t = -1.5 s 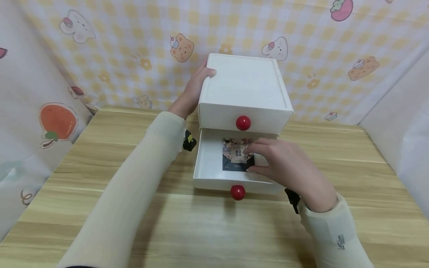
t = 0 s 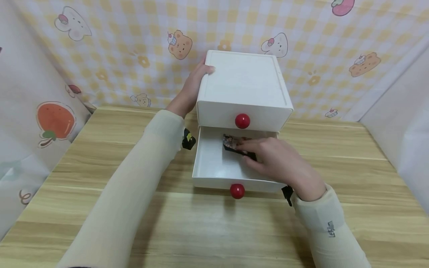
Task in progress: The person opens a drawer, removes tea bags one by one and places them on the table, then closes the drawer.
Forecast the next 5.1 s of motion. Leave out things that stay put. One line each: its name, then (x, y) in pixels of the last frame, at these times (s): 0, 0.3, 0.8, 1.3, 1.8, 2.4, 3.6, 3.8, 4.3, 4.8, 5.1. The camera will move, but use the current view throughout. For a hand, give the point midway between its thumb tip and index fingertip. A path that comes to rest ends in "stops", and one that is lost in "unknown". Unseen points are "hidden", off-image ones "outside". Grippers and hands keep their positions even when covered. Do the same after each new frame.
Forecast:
beige and black tea bag packet: (236, 147) (241, 146) (247, 150) (278, 157) (312, 149) (321, 145) (304, 154) (304, 155) (306, 157) stops
right hand: (237, 155) (242, 151) (255, 156) (286, 162) (322, 151) (330, 146) (308, 157) (308, 160) (307, 166) (308, 171) (307, 166)

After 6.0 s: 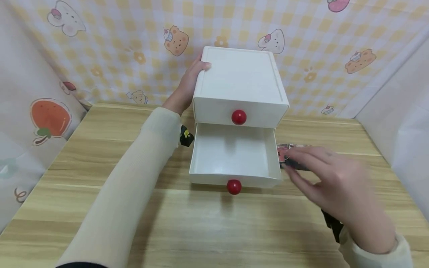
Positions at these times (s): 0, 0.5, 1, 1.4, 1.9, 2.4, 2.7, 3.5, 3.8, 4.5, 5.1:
white drawer with red knob: (235, 158) (235, 158) (235, 158) (235, 157) (236, 156) (236, 151) (236, 147) (235, 139) (235, 136) (234, 133) (234, 133)
right hand: (284, 161) (240, 193) (228, 194) (227, 188) (231, 189) (233, 179) (231, 173) (228, 154) (227, 150) (226, 144) (226, 142)

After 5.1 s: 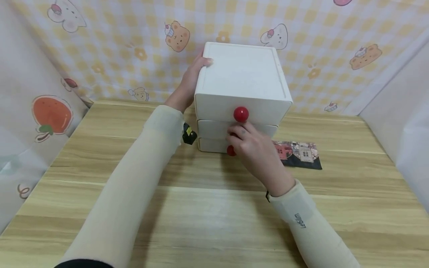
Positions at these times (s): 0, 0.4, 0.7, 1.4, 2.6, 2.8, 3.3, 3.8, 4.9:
right hand: (228, 140) (227, 141) (227, 147) (230, 155) (226, 151) (226, 151) (226, 150) (224, 156) (231, 158)

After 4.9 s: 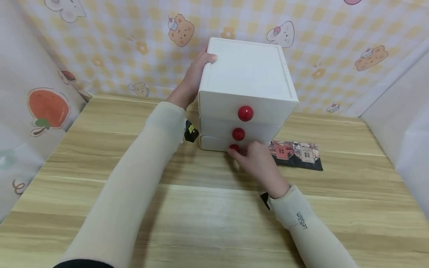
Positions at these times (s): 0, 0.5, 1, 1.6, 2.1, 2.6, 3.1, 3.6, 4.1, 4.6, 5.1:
white drawer with red knob: (235, 145) (235, 145) (235, 146) (233, 146) (233, 152) (234, 157) (234, 163) (233, 169) stops
right hand: (234, 158) (232, 153) (233, 154) (233, 156) (233, 170) (233, 181) (234, 192) (233, 205) (227, 211) (229, 181) (222, 183)

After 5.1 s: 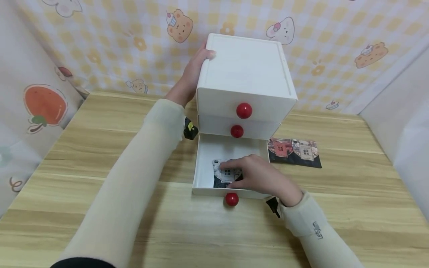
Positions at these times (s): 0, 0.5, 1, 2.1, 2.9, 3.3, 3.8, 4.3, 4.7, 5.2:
pale gray and black tea bag packet: (228, 173) (227, 174) (227, 172) (234, 163) (241, 165) (257, 168) (288, 162) (334, 157) (331, 151) (330, 147)
right hand: (222, 180) (221, 181) (221, 179) (226, 166) (240, 170) (258, 170) (292, 165) (328, 154) (336, 151) (337, 150)

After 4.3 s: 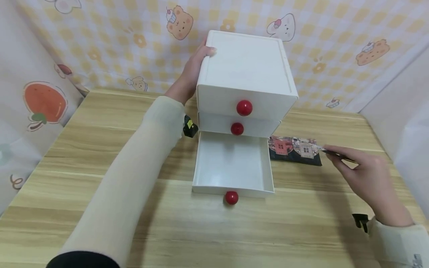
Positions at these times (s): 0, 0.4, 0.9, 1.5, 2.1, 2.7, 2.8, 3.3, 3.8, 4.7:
pale gray and black tea bag packet: (334, 154) (332, 148) (330, 145) (331, 154) stops
right hand: (328, 152) (336, 149) (338, 148) (328, 158) (325, 160) (306, 167) (297, 169) (264, 192) (234, 200) (232, 188)

